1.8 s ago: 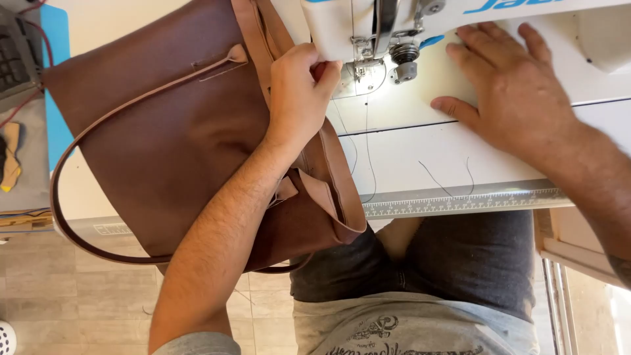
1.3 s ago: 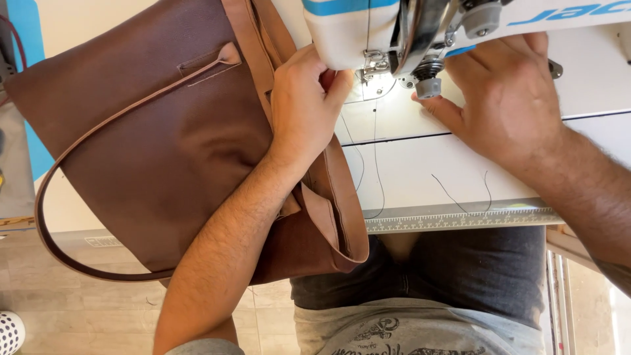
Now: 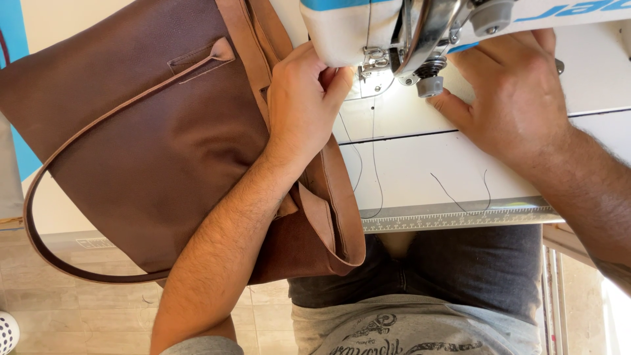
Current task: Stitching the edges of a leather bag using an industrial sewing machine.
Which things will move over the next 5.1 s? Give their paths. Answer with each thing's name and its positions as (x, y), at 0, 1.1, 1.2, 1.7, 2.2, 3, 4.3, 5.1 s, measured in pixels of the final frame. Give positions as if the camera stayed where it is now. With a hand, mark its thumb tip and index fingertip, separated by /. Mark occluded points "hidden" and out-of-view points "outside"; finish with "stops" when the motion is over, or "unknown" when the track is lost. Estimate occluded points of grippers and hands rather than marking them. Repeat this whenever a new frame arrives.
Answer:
left hand: (344, 69)/(322, 88) (343, 68)/(321, 89) (346, 67)/(319, 90) (338, 67)/(326, 86) (342, 75)/(320, 98) (353, 63)/(336, 90) (350, 60)/(328, 90) (352, 56)/(339, 81)
right hand: (441, 90)/(459, 70) (431, 99)/(468, 84) (429, 97)/(475, 91) (432, 95)/(459, 79) (430, 97)/(454, 68) (429, 89)/(450, 55) stops

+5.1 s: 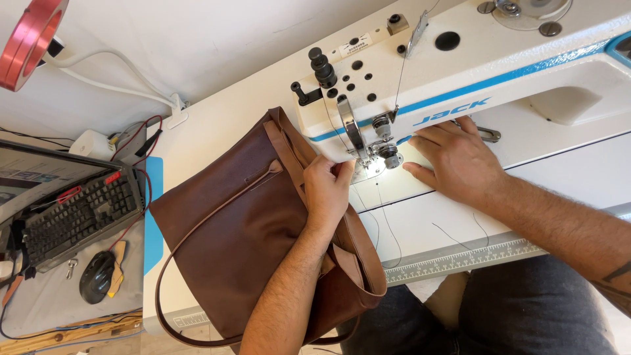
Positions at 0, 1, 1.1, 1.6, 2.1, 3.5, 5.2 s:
long dark sewing thread: (386, 221) (381, 216) (382, 219) (387, 222) (391, 219) (406, 218) hidden
left hand: (351, 158)/(346, 173) (349, 175)/(349, 180) (352, 179)/(348, 176) (353, 179)/(358, 187) (340, 165)/(343, 174) (349, 166)/(346, 177) (342, 166)/(326, 138)
right hand: (406, 165)/(414, 143) (367, 175)/(362, 173) (365, 178)/(365, 177) (374, 170)/(376, 181) (386, 169)/(389, 175) (423, 156)/(428, 161) unknown

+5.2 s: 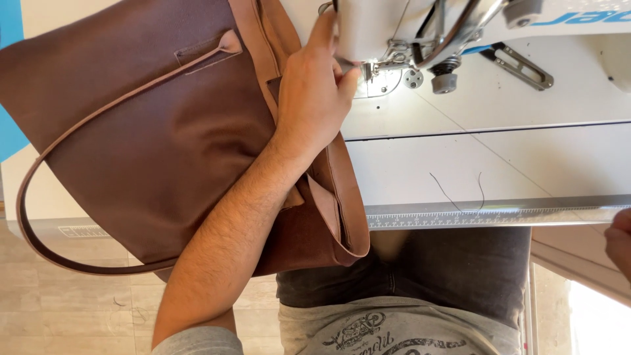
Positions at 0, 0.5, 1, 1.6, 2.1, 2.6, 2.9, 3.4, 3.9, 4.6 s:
brown leather tote bag: (180, 133) (180, 133) (198, 147) (236, 144) (226, 144) (223, 141) (224, 140) (233, 128) (236, 115) (241, 104)
long dark sewing thread: hidden (484, 150) (527, 134) stops
left hand: (348, 72)/(340, 15) (284, 20)/outside (303, 128)/(285, 74) (349, 137)/(346, 113) (346, 137)/(345, 118) (347, 138)/(355, 114) (346, 137)/(353, 114) (354, 127)/(359, 104) (358, 121)/(367, 96) (364, 104)/(370, 87)

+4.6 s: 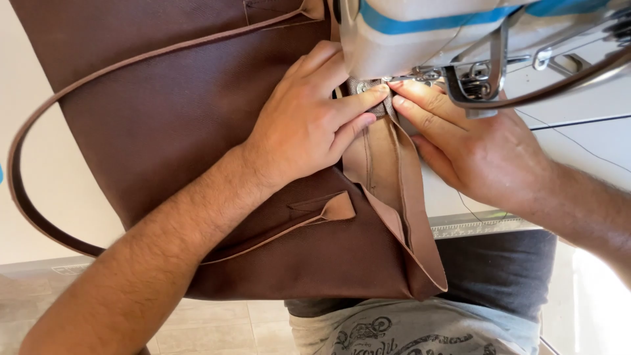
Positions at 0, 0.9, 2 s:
left hand: (377, 115)/(384, 94) (381, 106)/(385, 89) (377, 103)/(372, 100)
right hand: (415, 131)/(399, 98) (415, 137)/(397, 97) (418, 122)/(411, 115)

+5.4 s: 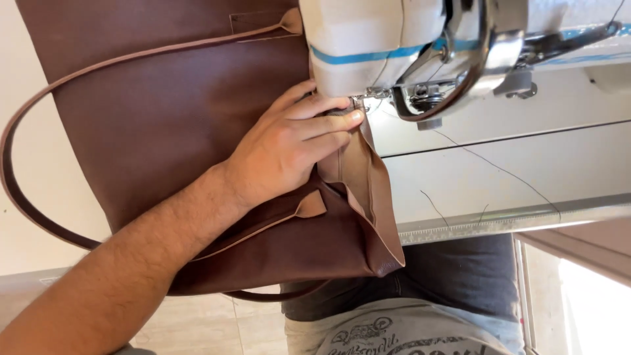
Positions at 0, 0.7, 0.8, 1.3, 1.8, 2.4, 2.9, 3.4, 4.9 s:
brown leather tote bag: (217, 128) (212, 131) (213, 130) (207, 134) (208, 134) (209, 127) (208, 127) (209, 126) (204, 121)
left hand: (348, 131)/(347, 135) (347, 139)/(345, 139) (345, 138)/(346, 138) (339, 136)/(344, 137) (332, 116)/(327, 108) (330, 115)/(332, 106) (330, 115)/(331, 105) (329, 114)/(332, 106) (327, 107)/(328, 104)

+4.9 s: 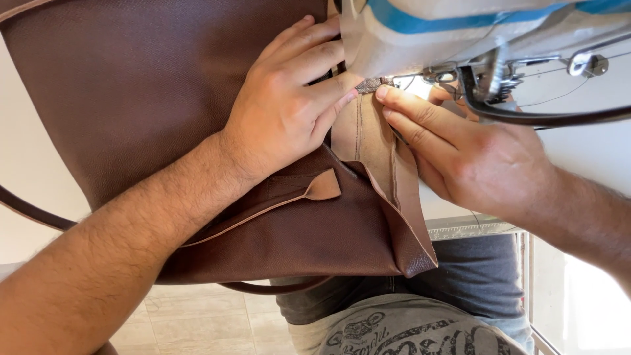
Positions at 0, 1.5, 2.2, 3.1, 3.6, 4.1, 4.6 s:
left hand: (356, 83)/(356, 80) (379, 137)/(394, 93) (379, 130)/(392, 103) (377, 132)/(390, 105) stops
right hand: (404, 141)/(389, 109) (450, 138)/(458, 104) (440, 135)/(456, 96) (435, 143)/(463, 92) (423, 142)/(451, 87) (430, 135)/(454, 90) (433, 148)/(448, 110)

